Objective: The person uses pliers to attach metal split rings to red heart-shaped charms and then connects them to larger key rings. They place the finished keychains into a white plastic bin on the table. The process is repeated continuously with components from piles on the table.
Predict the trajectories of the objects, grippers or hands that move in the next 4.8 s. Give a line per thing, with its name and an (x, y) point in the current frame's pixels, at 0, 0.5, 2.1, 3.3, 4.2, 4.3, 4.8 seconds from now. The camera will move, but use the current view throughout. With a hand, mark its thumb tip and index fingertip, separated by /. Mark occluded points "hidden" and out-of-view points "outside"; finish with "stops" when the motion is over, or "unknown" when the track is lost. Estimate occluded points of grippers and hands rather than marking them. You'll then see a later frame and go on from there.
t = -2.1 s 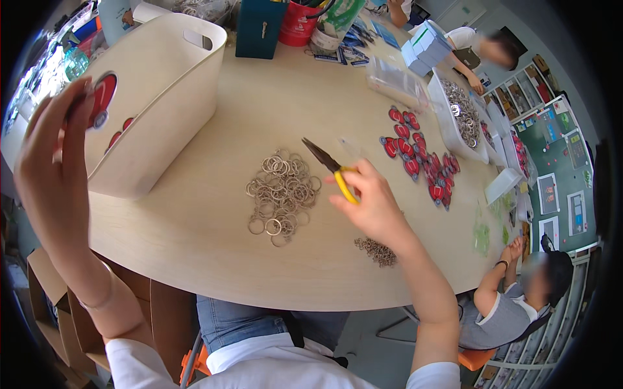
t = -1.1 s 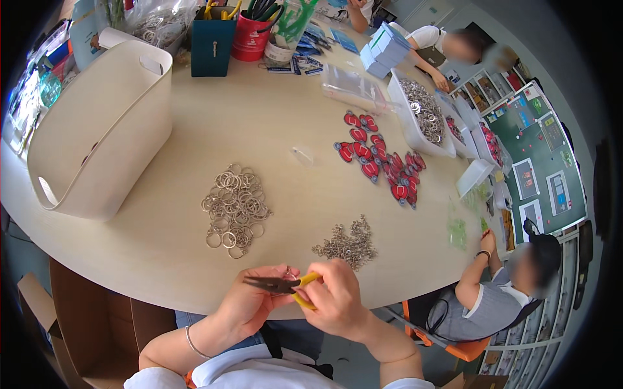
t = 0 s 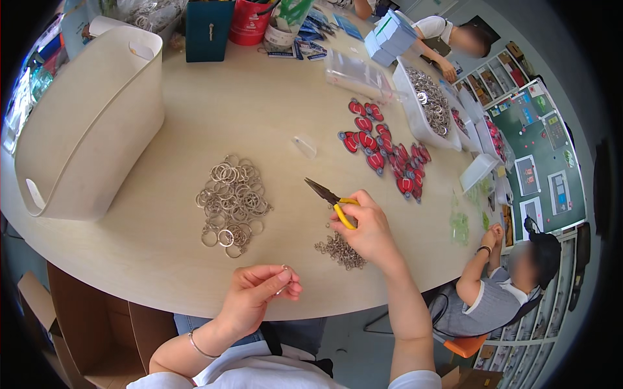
yellow-handled pliers: (333, 199) (310, 245) (385, 141) (309, 242) (346, 239) (344, 240) (326, 244)
metal key ring with chain: (282, 286) (298, 300) (288, 283) (285, 318) (294, 296) (292, 296) (284, 292)
left hand: (283, 273)/(293, 279) (295, 286)/(305, 280) (288, 270)/(295, 271) (288, 299)/(291, 298) (286, 298)/(291, 291) (285, 298)/(290, 291) (276, 296)/(286, 288)
right hand: (335, 224)/(337, 217) (311, 279)/(318, 272) (368, 153)/(382, 151) (320, 285)/(327, 266) (329, 289)/(340, 272) (327, 289)/(340, 272) (322, 289)/(328, 269)

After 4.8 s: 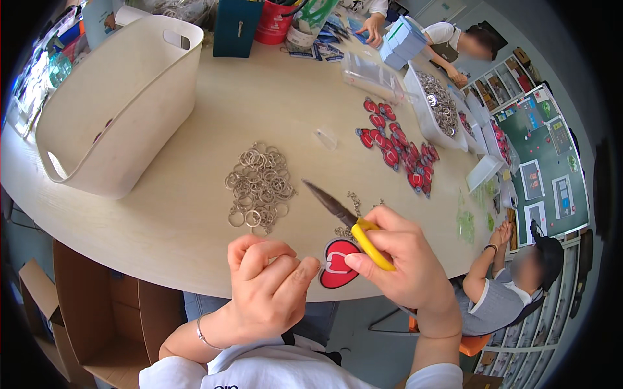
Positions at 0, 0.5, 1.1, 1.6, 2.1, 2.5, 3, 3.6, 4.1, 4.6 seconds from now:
yellow-handled pliers: (350, 221) (403, 259) (368, 272) (379, 274) (370, 283) (369, 285) (368, 290) (365, 296) (370, 294) (373, 297)
red heart charm: (340, 264) (317, 267) (320, 277) (315, 254) (322, 262) (326, 269) (331, 275) (326, 276) (315, 265) (314, 266)
metal key ring with chain: (312, 266) (305, 261) (308, 272) (308, 274) (308, 277) (309, 283) hidden hidden hidden hidden
left hand: (301, 273)/(314, 262) (289, 263)/(297, 257) (291, 274)/(303, 264) (310, 274)/(315, 244) (301, 276)/(308, 256) (298, 282)/(311, 263) (305, 289)/(314, 270) (307, 290)/(314, 271) (291, 283)/(315, 272) (292, 279)/(315, 272)
right hand: (347, 263)/(352, 245) (391, 296)/(375, 283) (363, 286)/(391, 275) (382, 280)/(412, 284) (364, 298)/(386, 287) (360, 300)/(384, 289) (355, 304)/(379, 294) (351, 306)/(382, 303) (357, 304)/(384, 300) (359, 308)/(388, 303)

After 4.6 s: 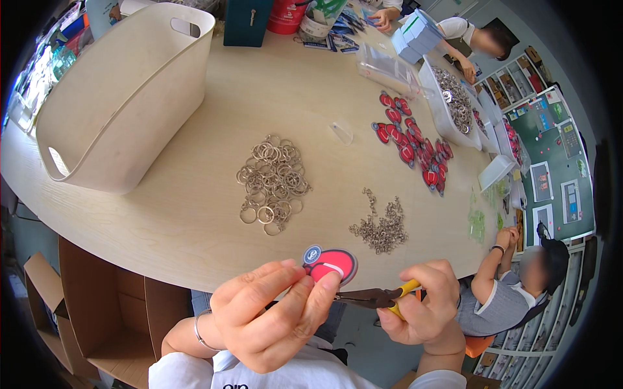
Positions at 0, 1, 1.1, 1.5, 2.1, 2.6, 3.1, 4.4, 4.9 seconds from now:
yellow-handled pliers: (387, 299) (386, 299) (384, 301) (368, 289) (368, 294) (326, 161) (304, 159) (399, 149) (364, 173)
red heart charm: (332, 267) (335, 269) (337, 269) (314, 258) (320, 264) (97, 90) (106, 127) hidden hidden
left hand: (307, 280)/(334, 276) (314, 286)/(336, 276) (311, 286)/(335, 278) (288, 273)/(312, 262) (293, 278)/(316, 267) (78, 78)/(81, 70) (99, 123)/(91, 131) (331, 232)/(340, 244) (336, 245)/(341, 247)
right hand: (373, 309)/(402, 305) (371, 308)/(402, 305) (372, 308)/(402, 306) (352, 303)/(380, 297) (353, 303)/(382, 299) (321, 197)/(329, 179) (302, 186)/(308, 177) (381, 182)/(383, 174) (365, 195)/(368, 190)

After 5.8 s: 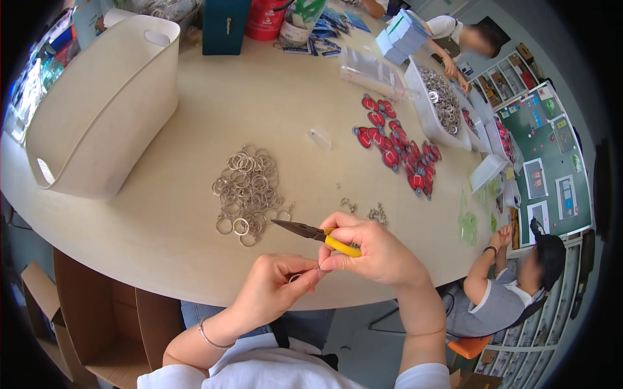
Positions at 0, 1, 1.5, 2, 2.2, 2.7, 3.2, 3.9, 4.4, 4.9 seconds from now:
yellow-handled pliers: (321, 235) (350, 181) (392, 129) (360, 212) (366, 218) (362, 234) (335, 262) (360, 289) (365, 288) (369, 290)
red heart charm: (376, 136) (376, 136) (374, 139) (328, 249) (332, 260) (331, 271) (321, 282) (322, 291) stops
metal key ring with chain: (297, 279) (307, 253) (309, 253) (308, 268) (312, 273) (310, 282) (306, 280) (302, 288) (301, 282) (300, 288)
left hand: (323, 272)/(325, 275) (307, 263)/(312, 259) (304, 256)/(311, 259) (305, 269)/(308, 268) (304, 275)/(305, 276) (298, 280)/(305, 274) (286, 280)/(305, 262) (282, 285)/(301, 271) (287, 284)/(302, 270) (278, 283)/(296, 274)
right hand: (322, 267)/(325, 263) (342, 207)/(344, 197) (376, 139)/(389, 141) (343, 240)/(352, 244) (347, 253)/(354, 258) (346, 265)/(353, 269) (332, 290)/(346, 291) (363, 305)/(389, 295) (367, 301)/(393, 295) (366, 308)/(392, 296)

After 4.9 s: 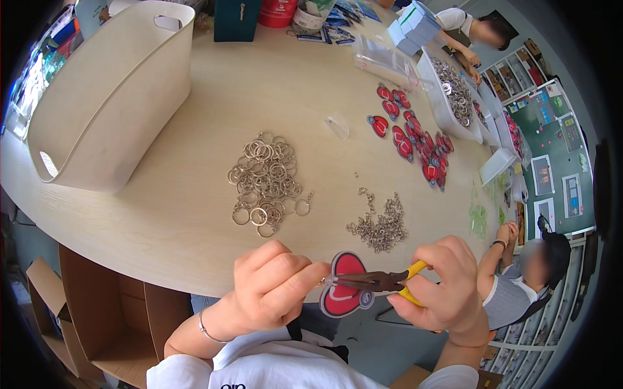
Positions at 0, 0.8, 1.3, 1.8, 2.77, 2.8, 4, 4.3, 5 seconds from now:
yellow-handled pliers: (391, 281) (331, 234) (326, 217) (370, 279) (353, 304) (353, 304) (359, 312) (360, 301) (365, 301)
red heart charm: (345, 285) (351, 291) (326, 262) (325, 260) (333, 265) (334, 265) (333, 277) (326, 271) (319, 270)
left hand: (300, 275)/(321, 266) (325, 278)/(330, 265) (324, 269)/(333, 249) (310, 274)/(316, 258) (312, 287)/(318, 266) (311, 288)/(319, 267) (318, 303)/(323, 283) (310, 293)/(318, 275) (308, 292)/(322, 273)
right hand: (388, 299)/(415, 287) (340, 273)/(350, 260) (338, 249)/(348, 247) (356, 302)/(375, 290) (339, 315)/(364, 312) (340, 315)/(365, 312) (345, 320)/(373, 318) (349, 315)/(377, 312) (350, 313)/(374, 307)

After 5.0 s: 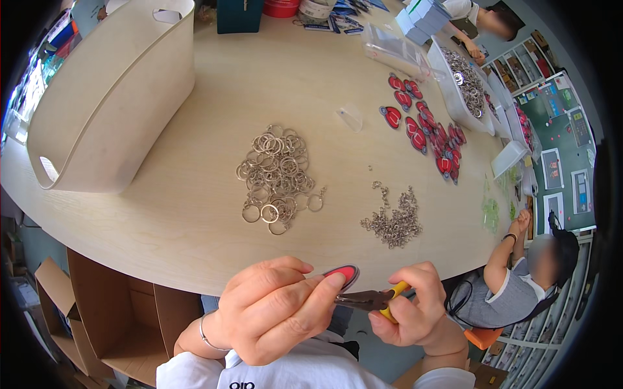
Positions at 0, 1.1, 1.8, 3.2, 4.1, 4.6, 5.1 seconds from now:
yellow-handled pliers: (380, 300) (299, 140) (343, 248) (357, 212) (369, 215) (389, 98) (409, 153)
red heart charm: (338, 278) (83, 141) hidden hidden hidden hidden hidden
red heart charm: (391, 117) (391, 117) (391, 117) (391, 117) (391, 117) (390, 119) (382, 180)
metal key ring with chain: hidden (304, 176) (327, 257) (340, 262) (349, 246) (340, 239) (339, 236)
left hand: (322, 294)/(338, 276) (81, 130)/(87, 121) (322, 233)/(337, 243) (343, 255)/(351, 247) (344, 251)/(348, 246) (335, 241)/(342, 241) (334, 242)/(339, 239)
right hand: (364, 312)/(389, 306) (302, 163)/(311, 156) (341, 257)/(358, 250) (355, 246)/(356, 240) (356, 241)/(362, 234) (392, 128)/(393, 108) (395, 174)/(405, 180)

